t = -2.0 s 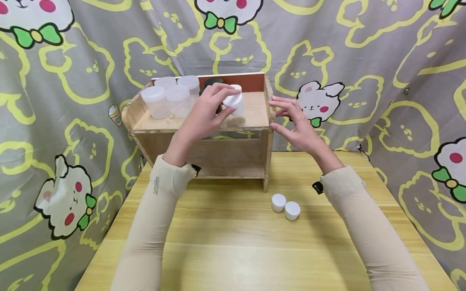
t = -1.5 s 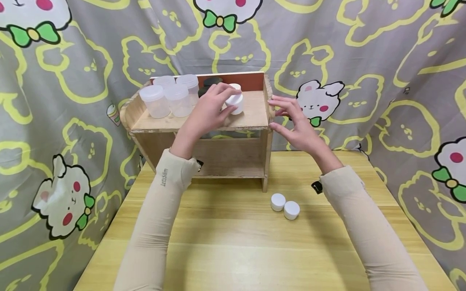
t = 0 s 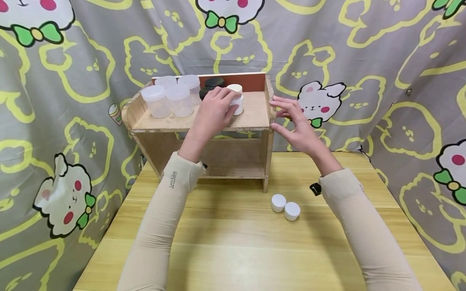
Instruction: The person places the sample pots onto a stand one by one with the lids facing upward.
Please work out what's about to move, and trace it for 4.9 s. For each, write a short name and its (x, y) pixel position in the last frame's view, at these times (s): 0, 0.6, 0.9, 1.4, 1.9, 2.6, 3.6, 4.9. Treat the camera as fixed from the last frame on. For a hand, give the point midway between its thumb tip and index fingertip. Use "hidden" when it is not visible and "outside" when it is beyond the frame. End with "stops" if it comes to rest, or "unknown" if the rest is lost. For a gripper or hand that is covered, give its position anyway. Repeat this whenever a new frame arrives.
small white sample pot: (292, 211) (292, 211) (292, 211) (292, 211) (292, 211) (292, 211) (294, 213) (292, 143)
left hand: (240, 99) (237, 99) (192, 81) (134, 98) (138, 105) stops
right hand: (273, 114) (272, 114) (272, 114) (272, 114) (282, 111) (291, 193) (293, 215) (294, 142)

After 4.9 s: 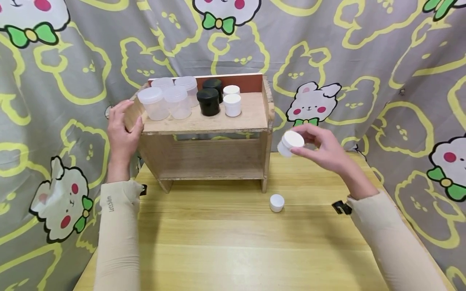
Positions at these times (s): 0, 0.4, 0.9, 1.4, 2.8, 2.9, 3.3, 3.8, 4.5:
small white sample pot: (291, 143) (279, 102) (256, 79) (251, 81) (247, 94) stops
right hand: (292, 141) (279, 99) (256, 74) (250, 76) (247, 88) (247, 88) (247, 86) (274, 74) (282, 169)

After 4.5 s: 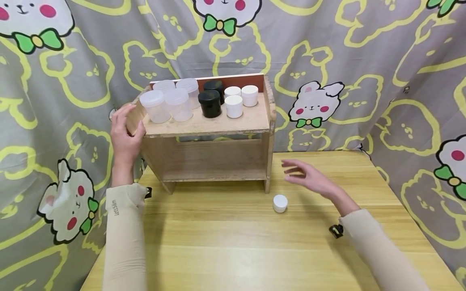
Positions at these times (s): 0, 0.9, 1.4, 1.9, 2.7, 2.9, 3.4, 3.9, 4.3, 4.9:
small white sample pot: (280, 203) (280, 203) (283, 196) (290, 185) (295, 167) (297, 159) (300, 133) (286, 104) (269, 94) (252, 96)
right hand: (285, 169) (277, 204) (281, 197) (288, 184) (293, 166) (295, 157) (299, 130) (284, 98) (266, 88) (250, 90)

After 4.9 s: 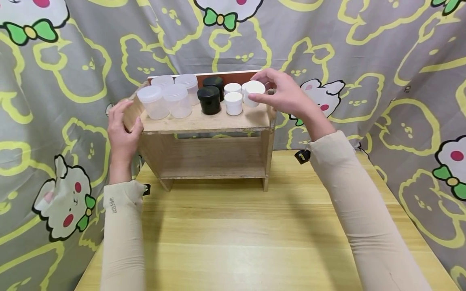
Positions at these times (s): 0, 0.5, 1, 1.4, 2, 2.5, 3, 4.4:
small white sample pot: (253, 93) (251, 97) (251, 99) (251, 101) stops
right hand: (250, 87) (249, 93) (248, 94) (249, 96) (248, 97) (248, 97) (250, 95) (260, 98)

